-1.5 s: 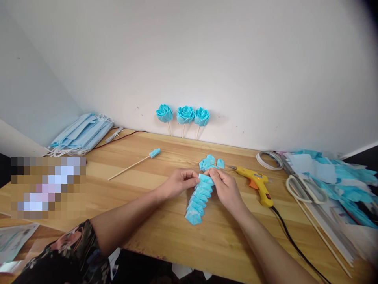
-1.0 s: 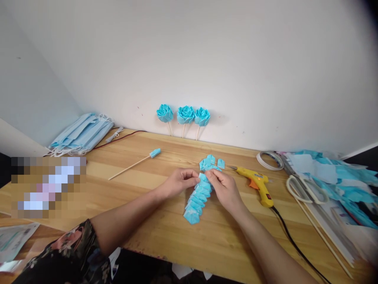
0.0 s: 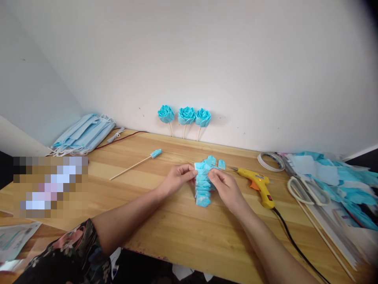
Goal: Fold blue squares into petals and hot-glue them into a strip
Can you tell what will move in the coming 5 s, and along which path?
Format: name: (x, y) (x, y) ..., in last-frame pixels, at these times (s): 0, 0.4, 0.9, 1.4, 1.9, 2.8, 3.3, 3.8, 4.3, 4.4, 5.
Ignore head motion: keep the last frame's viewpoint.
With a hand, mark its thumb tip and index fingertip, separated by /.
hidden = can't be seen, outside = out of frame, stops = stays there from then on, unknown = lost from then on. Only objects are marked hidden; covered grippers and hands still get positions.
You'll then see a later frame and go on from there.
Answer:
strip of blue petals: (203, 184) (203, 185) (203, 182) (203, 181) (206, 180) (206, 177) (203, 178) (206, 174) (203, 171) stops
left hand: (200, 171)/(196, 178) (202, 176)/(198, 181) (200, 172)/(198, 182) (200, 174)/(197, 179) (206, 181)/(200, 183) (202, 174)/(199, 184) (201, 175)/(195, 180) (201, 172)/(199, 183) (201, 174)/(196, 180) (200, 171)/(195, 178) (198, 172)/(195, 181)
right hand: (208, 172)/(210, 183) (205, 174)/(210, 184) (209, 171)/(210, 183) (204, 175)/(206, 183) (209, 171)/(217, 185) (208, 173)/(210, 182) (205, 175)/(209, 184) (208, 172)/(215, 185) (212, 169)/(211, 184) (210, 170)/(208, 183) (201, 179)/(200, 184)

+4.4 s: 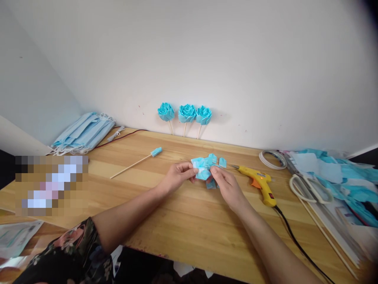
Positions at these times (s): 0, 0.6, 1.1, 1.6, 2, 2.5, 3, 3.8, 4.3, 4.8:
strip of blue petals: (201, 167) (202, 168) (202, 168) (198, 169) (193, 162) (193, 162) (193, 161) (190, 159) stops
yellow hot glue gun: (260, 181) (260, 181) (260, 181) (260, 181) (260, 181) (260, 181) (260, 181) (260, 181) (259, 181) (273, 169)
folded blue petal: (211, 185) (211, 185) (211, 185) (211, 185) (211, 185) (211, 185) (207, 183) (184, 184) stops
left hand: (200, 169)/(196, 177) (199, 171)/(196, 179) (201, 171)/(195, 180) (196, 166)/(200, 167) (192, 161)/(197, 159) (193, 162)/(196, 159) (191, 161)/(196, 158) (190, 160)/(193, 156) (194, 163)/(195, 153) (194, 163)/(196, 153)
right hand: (211, 168)/(209, 181) (202, 178)/(200, 182) (210, 169)/(208, 178) (209, 170)/(205, 177) (228, 169)/(222, 168) (226, 175)/(224, 178) (212, 180)/(211, 186) (219, 168)/(215, 178) (260, 182)/(266, 190) (270, 181)/(274, 172)

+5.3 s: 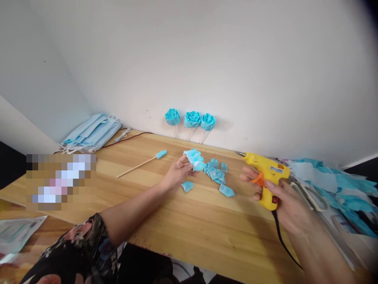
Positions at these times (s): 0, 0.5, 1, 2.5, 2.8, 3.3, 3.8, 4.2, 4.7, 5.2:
strip of blue petals: (195, 159) (194, 158) (194, 158) (195, 158) (195, 158) (196, 158) (191, 154) (190, 153) (192, 155) (195, 160)
yellow hot glue gun: (269, 174) (236, 182) (228, 185) (232, 182) (233, 182) (258, 174) (249, 179) stops
folded blue petal: (187, 186) (187, 186) (187, 186) (187, 186) (187, 186) (187, 186) (187, 186) (187, 186) (198, 182) (206, 185)
left hand: (198, 164)/(199, 157) (198, 165)/(198, 158) (196, 165)/(195, 162) (198, 166)/(199, 157) (199, 166)/(200, 158) (198, 165)/(198, 156) (194, 161)/(194, 152) (193, 160)/(192, 152) (195, 163)/(194, 156) (199, 168)/(199, 162)
right hand: (262, 179)/(255, 175) (235, 185)/(225, 181) (225, 188)/(220, 178) (228, 185)/(226, 193) (228, 184)/(226, 191) (257, 173)/(249, 173) (271, 179)/(272, 194) (195, 189)/(191, 189) (204, 184)/(200, 184) (208, 183)/(206, 183)

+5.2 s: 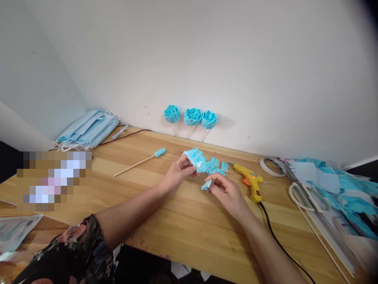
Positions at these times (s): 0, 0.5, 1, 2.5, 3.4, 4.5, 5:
strip of blue petals: (196, 159) (197, 162) (201, 164) (203, 168) (202, 166) (201, 165) (202, 163)
left hand: (199, 168)/(199, 162) (203, 170)/(202, 163) (206, 174)/(205, 169) (208, 178)/(206, 164) (206, 176)/(203, 160) (208, 176)/(203, 161) (208, 178)/(205, 164)
right hand: (208, 183)/(206, 183) (214, 180)/(213, 171) (214, 179)/(214, 171) (215, 175)/(206, 172) (217, 179)/(210, 177) (207, 179)/(202, 178) (206, 179)/(210, 187)

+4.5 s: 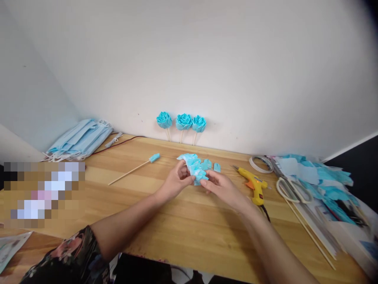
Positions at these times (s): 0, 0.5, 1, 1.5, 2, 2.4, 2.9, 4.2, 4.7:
strip of blue petals: (194, 167) (195, 165) (194, 165) (195, 168) (195, 167) (193, 166) (194, 167) (195, 188) (196, 194)
left hand: (200, 177)/(196, 164) (200, 179)/(197, 166) (199, 176)/(198, 164) (200, 179)/(197, 162) (200, 178)/(199, 165) (198, 176)/(196, 161) (199, 179)/(198, 164) (199, 176)/(202, 177) (197, 172)/(195, 179)
right hand: (200, 180)/(195, 180) (199, 180)/(204, 188) (202, 177)/(205, 185) (206, 172)/(204, 184) (198, 180)/(199, 185) (203, 175)/(202, 185) (203, 176)/(202, 185) (216, 168)/(208, 165) (204, 175)/(204, 182)

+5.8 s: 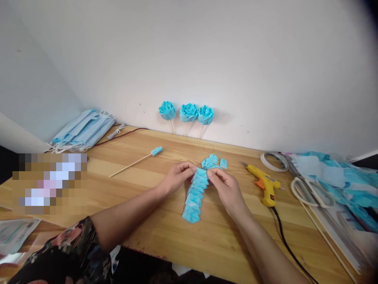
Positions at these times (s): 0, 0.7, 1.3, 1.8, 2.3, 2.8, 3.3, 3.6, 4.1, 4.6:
strip of blue petals: (196, 195) (196, 203) (199, 198) (200, 201) (201, 205) (201, 198) (201, 207) (199, 199) (204, 193) (205, 199)
left hand: (199, 167)/(194, 176) (204, 177)/(200, 182) (202, 172)/(197, 177) (203, 175)/(198, 180) (203, 177)/(200, 184) (200, 167)/(197, 180) (206, 181)/(199, 183) (203, 174)/(197, 178) (202, 174)/(196, 176) (204, 178)/(197, 181)
right hand: (208, 171)/(207, 179) (205, 175)/(207, 186) (208, 172)/(207, 181) (205, 174)/(205, 182) (203, 177)/(207, 188) (206, 173)/(207, 182) (203, 178)/(206, 188) (210, 171)/(211, 185) (207, 172)/(208, 182) (205, 175)/(214, 187)

